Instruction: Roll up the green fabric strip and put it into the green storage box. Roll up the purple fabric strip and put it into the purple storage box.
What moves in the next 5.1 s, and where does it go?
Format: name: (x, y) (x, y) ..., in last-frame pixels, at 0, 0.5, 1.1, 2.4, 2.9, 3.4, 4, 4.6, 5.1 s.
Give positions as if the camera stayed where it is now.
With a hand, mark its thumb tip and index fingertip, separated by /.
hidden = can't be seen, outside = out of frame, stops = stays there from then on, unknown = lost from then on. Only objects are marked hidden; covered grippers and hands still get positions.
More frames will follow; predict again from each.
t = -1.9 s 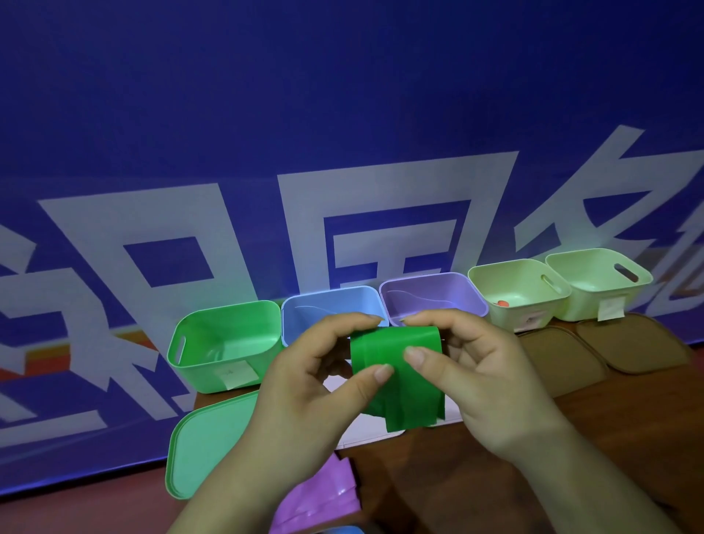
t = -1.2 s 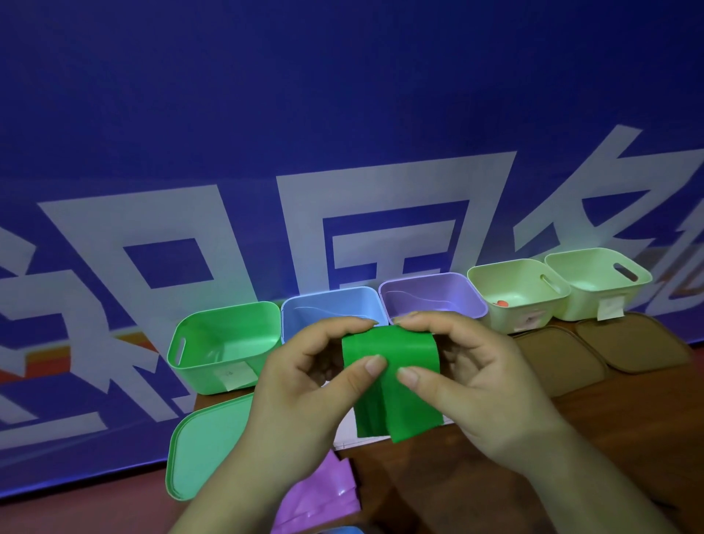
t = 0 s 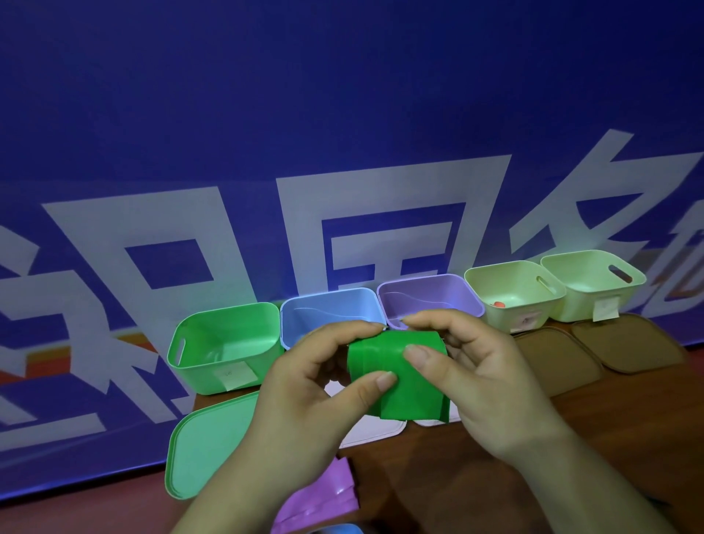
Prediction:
green fabric strip: (399, 372) (394, 372) (400, 373) (376, 352) (337, 350) (229, 327) (266, 350) (267, 339) (265, 339)
left hand: (389, 378)/(377, 332) (385, 368)/(378, 327) (391, 376)/(392, 342) (371, 371)/(369, 330) (333, 367)/(329, 335) (231, 328)/(225, 319) (263, 351)/(267, 341) (264, 335)/(262, 326) (280, 404)/(270, 383)
right hand: (408, 354)/(404, 325) (407, 376)/(403, 330) (413, 361)/(404, 333) (397, 345)/(387, 324) (356, 340)/(347, 329) (297, 337)/(300, 328) (309, 348)/(318, 354) (310, 346)/(317, 344) (336, 390)/(338, 370)

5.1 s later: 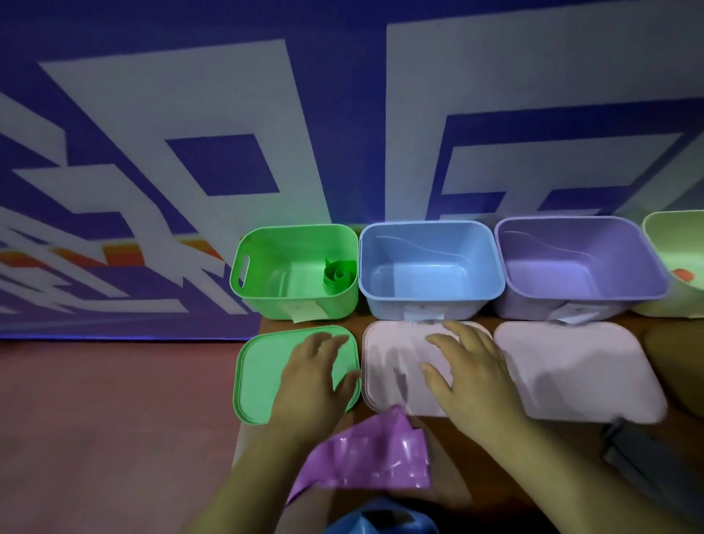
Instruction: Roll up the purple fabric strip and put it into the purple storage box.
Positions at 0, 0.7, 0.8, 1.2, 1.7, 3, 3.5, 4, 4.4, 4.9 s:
purple fabric strip: (368, 457) (379, 449) (380, 448) (390, 442) (413, 446) (360, 444) (363, 452) (387, 459) (401, 452) (425, 408)
purple fabric strip: hidden hidden hidden hidden hidden (403, 454) (424, 445) (451, 469) (474, 492) (545, 531)
left hand: (356, 373)/(344, 340) (372, 469)/(374, 433) (373, 468)/(374, 431) (399, 432)/(399, 401) (425, 441)/(431, 433) (348, 427)/(353, 432) (357, 440)/(360, 449) (381, 452)/(387, 455) (400, 430)/(410, 430) (421, 396)/(440, 390)
right hand: (428, 369)/(432, 342) (426, 456)/(423, 430) (425, 455)/(421, 430) (423, 441)/(416, 422) (447, 436)/(446, 416) (420, 450)/(410, 444) (457, 436)/(445, 429) (494, 437)/(483, 442) (506, 449)/(485, 444) (540, 461)/(533, 478)

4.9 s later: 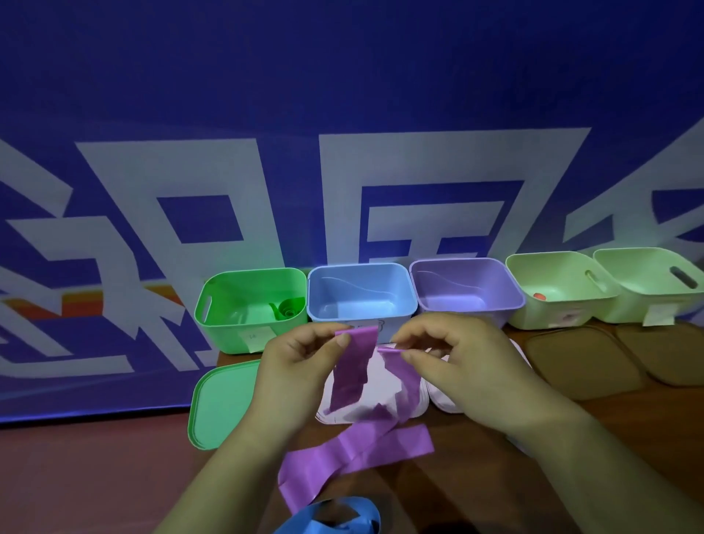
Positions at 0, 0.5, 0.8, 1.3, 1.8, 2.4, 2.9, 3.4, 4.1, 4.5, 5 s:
purple fabric strip: (351, 369) (387, 399) (386, 395) (391, 409) (386, 386) (342, 425) (339, 418) (350, 393) (365, 400) (391, 397) (410, 402)
purple fabric strip: (391, 446) (391, 446) (391, 446) (391, 446) (391, 446) (397, 442) (393, 429) (407, 388) (431, 408) (443, 431) hidden
left hand: (342, 339)/(352, 332) (380, 329)/(395, 313) (390, 338)/(399, 322) (377, 337)/(399, 325) (374, 348)/(390, 340) (337, 390)/(349, 387) (328, 384)/(339, 379) (331, 361)/(346, 352) (352, 351)/(368, 338) (383, 352)/(390, 335) (398, 352)/(407, 333)
right hand: (404, 353)/(393, 348) (405, 322)/(406, 313) (408, 326)/(414, 322) (408, 331)/(411, 318) (400, 348)/(401, 333) (424, 443)/(428, 430) (421, 431)/(418, 417) (412, 376)/(414, 367) (437, 362)/(436, 350) (422, 373)/(426, 366) (424, 352)/(434, 350)

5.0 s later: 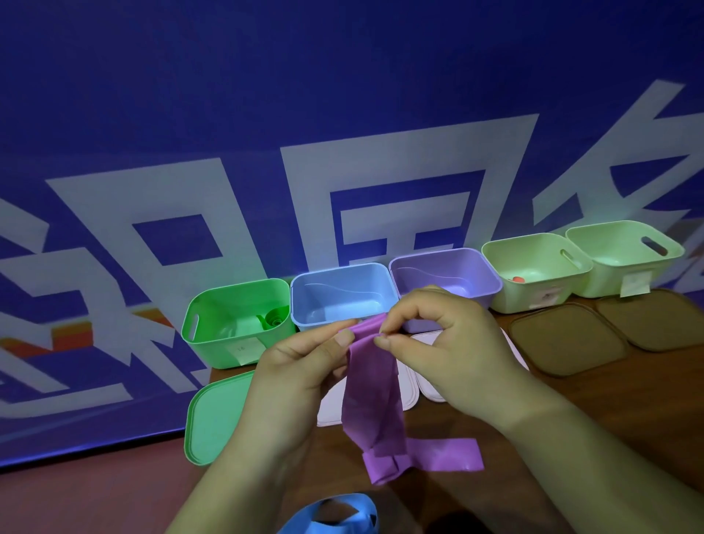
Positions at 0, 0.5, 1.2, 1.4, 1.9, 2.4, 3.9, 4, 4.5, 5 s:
purple fabric strip: (368, 385) (372, 384) (376, 378) (375, 380) (335, 413) (314, 430) (385, 433) (388, 429) (411, 408) (406, 422)
purple fabric strip: (422, 457) (422, 457) (422, 457) (422, 457) (422, 457) (395, 456) hidden hidden hidden hidden
left hand: (353, 340)/(364, 322) (363, 343)/(367, 325) (350, 341)/(364, 326) (362, 358)/(367, 336) (327, 384)/(335, 370) (304, 401)/(312, 391) (389, 378)/(379, 367) (395, 373)/(380, 359) (409, 362)/(400, 353) (403, 360)/(395, 352)
right hand: (380, 338)/(385, 334) (378, 334)/(386, 326) (378, 333)/(382, 319) (373, 341)/(380, 320) (393, 400)/(394, 390) (394, 462)/(393, 449) (404, 348)/(411, 333) (403, 343)/(412, 330) (420, 344)/(428, 327) (415, 346)/(424, 330)

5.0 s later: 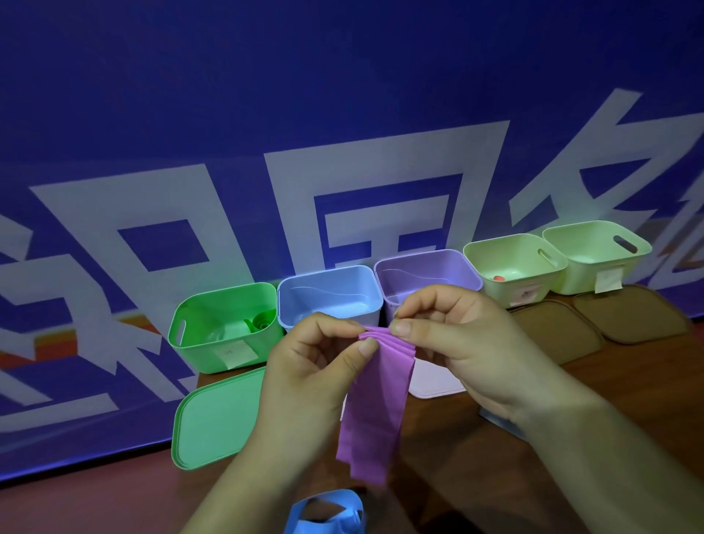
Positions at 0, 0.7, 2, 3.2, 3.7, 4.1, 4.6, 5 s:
purple fabric strip: (377, 403) (391, 384) (555, 303) (521, 288) (433, 319) (445, 312) stops
left hand: (374, 347)/(368, 339) (390, 325)/(354, 276) (536, 263)/(509, 210) (491, 264)/(496, 232) (419, 279)/(419, 245) (430, 274)/(433, 246) (436, 267)/(439, 246) (447, 268)/(450, 255)
right hand: (385, 333)/(393, 318) (388, 302)/(387, 283) (555, 248)/(564, 226) (520, 248)/(516, 221) (440, 282)/(433, 246) (447, 274)/(441, 249) (452, 261)/(453, 247) (451, 253)/(452, 257)

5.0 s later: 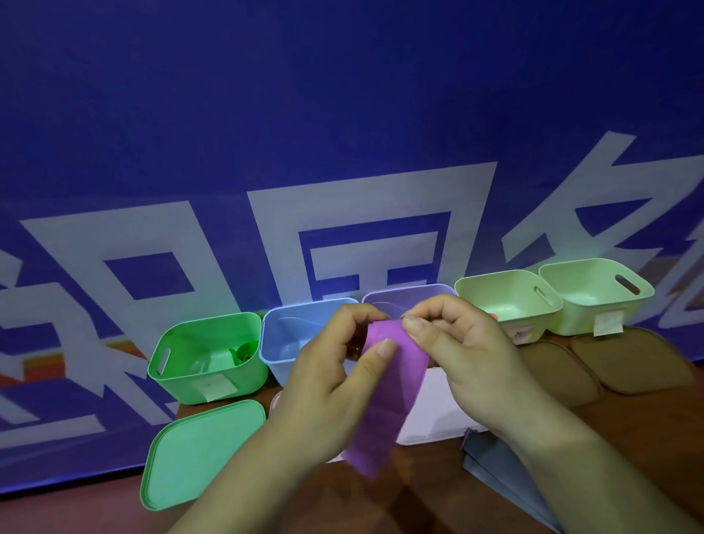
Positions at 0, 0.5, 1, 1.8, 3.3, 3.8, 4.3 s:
purple fabric strip: (388, 394) (395, 400) (389, 406) (388, 392) (399, 379) (403, 389) (397, 385)
left hand: (391, 340)/(395, 327) (398, 342)/(397, 322) (384, 330)/(383, 327) (369, 313)/(375, 315) (391, 353)/(385, 317) (385, 347)/(382, 313) (385, 335)/(387, 304)
right hand: (401, 320)/(402, 326) (406, 311)/(401, 329) (400, 301)/(414, 342) (395, 322)/(385, 306) (404, 330)/(400, 303) (409, 348)/(405, 314) (408, 350)/(406, 307)

